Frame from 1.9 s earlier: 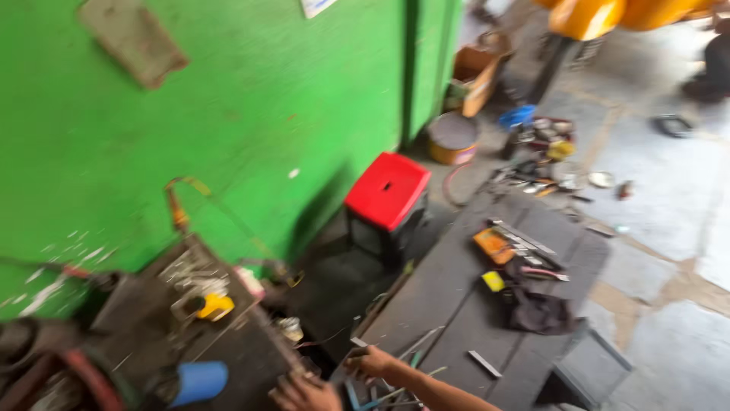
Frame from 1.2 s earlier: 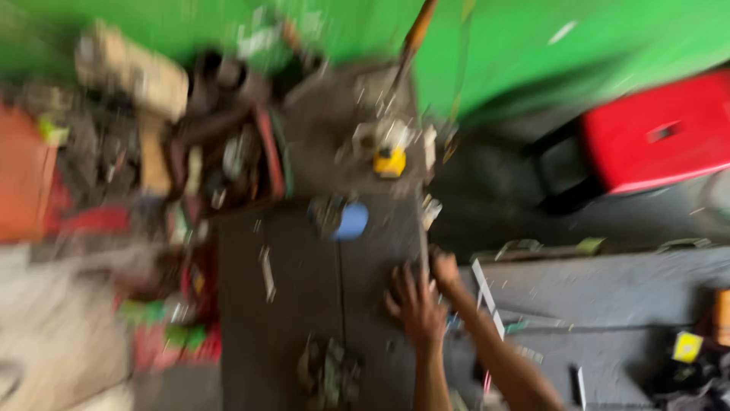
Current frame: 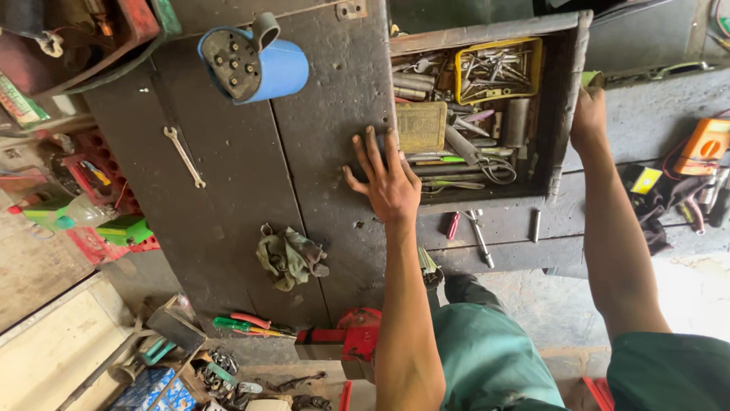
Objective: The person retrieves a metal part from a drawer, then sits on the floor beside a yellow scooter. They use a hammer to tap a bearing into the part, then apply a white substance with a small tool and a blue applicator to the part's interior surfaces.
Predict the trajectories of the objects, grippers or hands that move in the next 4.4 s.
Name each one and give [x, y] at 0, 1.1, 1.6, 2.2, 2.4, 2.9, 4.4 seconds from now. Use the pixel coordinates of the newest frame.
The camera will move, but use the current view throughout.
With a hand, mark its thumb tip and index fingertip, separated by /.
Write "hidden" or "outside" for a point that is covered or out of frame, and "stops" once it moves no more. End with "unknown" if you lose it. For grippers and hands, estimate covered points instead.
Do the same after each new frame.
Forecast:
wooden tool drawer: [485, 114] [474, 119] [448, 104] [443, 111] [443, 115] [403, 105] hidden
small flat white plastic piece: hidden hidden hidden [560, 81] [555, 98] hidden outside
left hand: [398, 152]/[388, 130] [432, 160]/[388, 130] [415, 138]/[375, 116] [419, 145]/[372, 115] [416, 147]/[369, 120] [397, 149]/[364, 122] outside
right hand: [567, 65]/[549, 89] [520, 159]/[535, 151] [524, 121]/[537, 115] [560, 79]/[563, 91] [550, 101]/[550, 112] [420, 101]/[434, 102] outside

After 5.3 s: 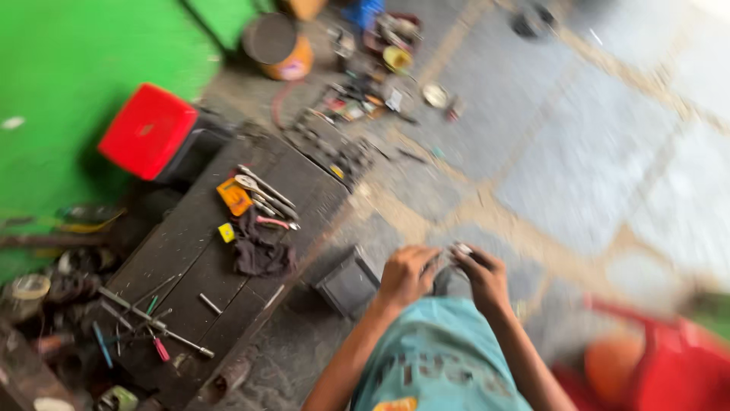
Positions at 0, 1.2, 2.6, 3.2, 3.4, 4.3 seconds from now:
small flat white plastic piece: [462, 248] [580, 29] hidden [366, 96] [346, 106] [323, 36]
left hand: [433, 263]/[434, 251] outside outside [362, 8]/[371, 7] [361, 36]/[368, 32] outside
right hand: [463, 256]/[458, 246] [568, 29]/[576, 27] [344, 36]/[349, 41] [365, 92]/[369, 97] [359, 103]/[363, 105] [319, 37]/[323, 35]

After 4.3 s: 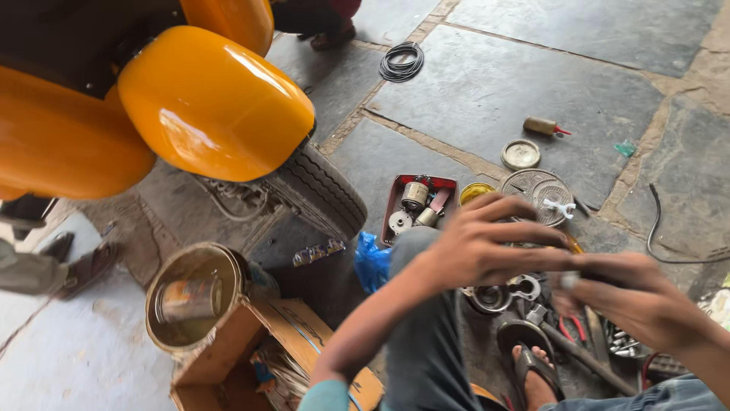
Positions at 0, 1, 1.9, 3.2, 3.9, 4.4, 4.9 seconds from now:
small flat white plastic piece: [568, 280] [524, 219] [605, 237] [583, 195] [627, 199] [567, 256] [566, 259]
cast metal starter housing: [500, 293] [500, 293] [500, 293] [500, 293] [503, 246] [511, 202] [538, 205]
left hand: [539, 272]/[571, 256] [412, 203]/[410, 201] [428, 286]/[426, 255] [439, 261]/[440, 255] [493, 260]/[485, 238] [460, 211]/[487, 198] [491, 218]/[524, 211]
right hand: [579, 286]/[559, 280] [518, 226]/[519, 214] [605, 251]/[602, 237] [581, 208]/[581, 198] [625, 219]/[624, 215] [570, 265]/[573, 253] [566, 262]/[575, 252]

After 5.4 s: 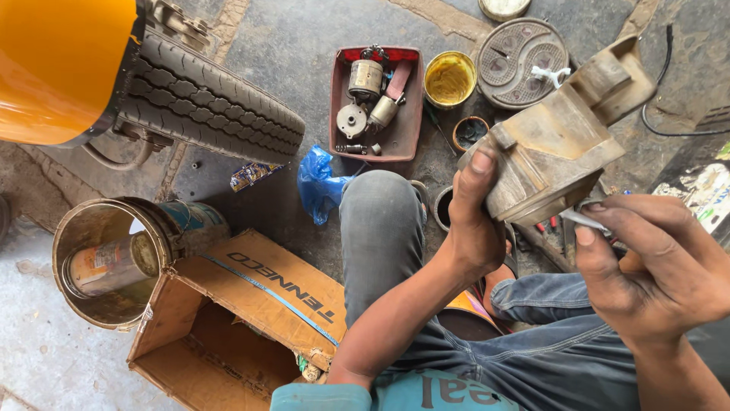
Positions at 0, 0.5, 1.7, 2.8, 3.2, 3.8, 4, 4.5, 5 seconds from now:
small flat white plastic piece: [584, 220] [589, 223] [589, 225] [590, 225] [590, 226] [619, 237] [612, 248] [632, 281] hidden
cast metal starter housing: [555, 139] [559, 143] [564, 149] [568, 149] [567, 150] [575, 154] [582, 167] [571, 190] [573, 199]
left hand: [478, 158]/[527, 140] [482, 161]/[527, 146] [490, 162]/[534, 154] [492, 161]/[535, 152] [490, 164]/[531, 156] [480, 175]/[525, 143] [478, 187]/[537, 146] [455, 203]/[549, 168] [499, 175]/[524, 177]
right hand: [587, 227]/[604, 212] [587, 231]/[604, 215] [587, 232]/[599, 212] [588, 231]/[600, 213] [588, 231]/[598, 212] [631, 247]/[636, 236] [614, 254]/[633, 242] [609, 274]/[627, 271] outside

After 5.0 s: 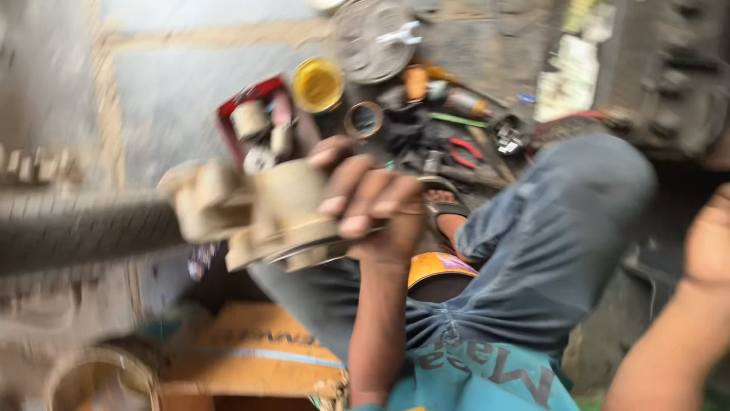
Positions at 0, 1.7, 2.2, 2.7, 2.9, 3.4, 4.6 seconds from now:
cast metal starter housing: [268, 211] [371, 204] [352, 204] [390, 114] [388, 49] [422, 78] [411, 221]
left hand: [331, 174]/[346, 166] [385, 230]/[374, 169] [376, 234]/[261, 154] [264, 197]/[225, 194] [286, 201]/[256, 183] [324, 220]/[291, 167] [288, 229]/[245, 197]

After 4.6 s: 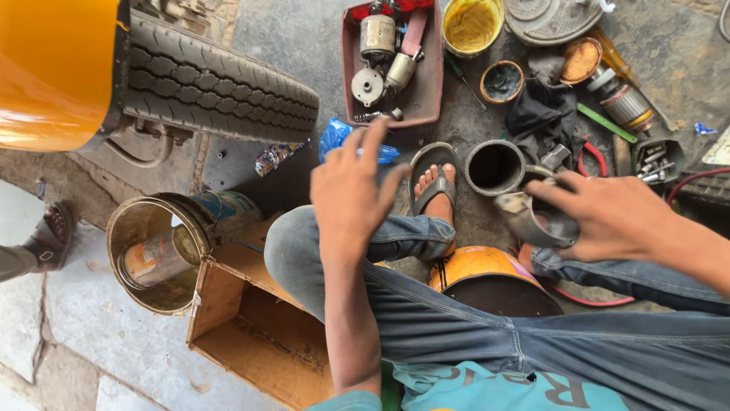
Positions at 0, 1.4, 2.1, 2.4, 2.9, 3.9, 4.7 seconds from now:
cast metal starter housing: [538, 213] [512, 173] [517, 156] [522, 149] stops
hammer: [559, 162] [559, 162] [559, 162] [639, 207] [530, 201] outside outside
left hand: [405, 168]/[379, 115] [430, 165]/[455, 154] [437, 148]/[477, 136] [436, 150]/[437, 151] [505, 313]/[509, 290] [377, 142]/[364, 136] [337, 121]/[332, 99]
right hand: [556, 239]/[529, 178] [603, 144]/[591, 101] [595, 192]/[600, 174] [569, 203]/[587, 184] [582, 181]/[596, 170] outside outside

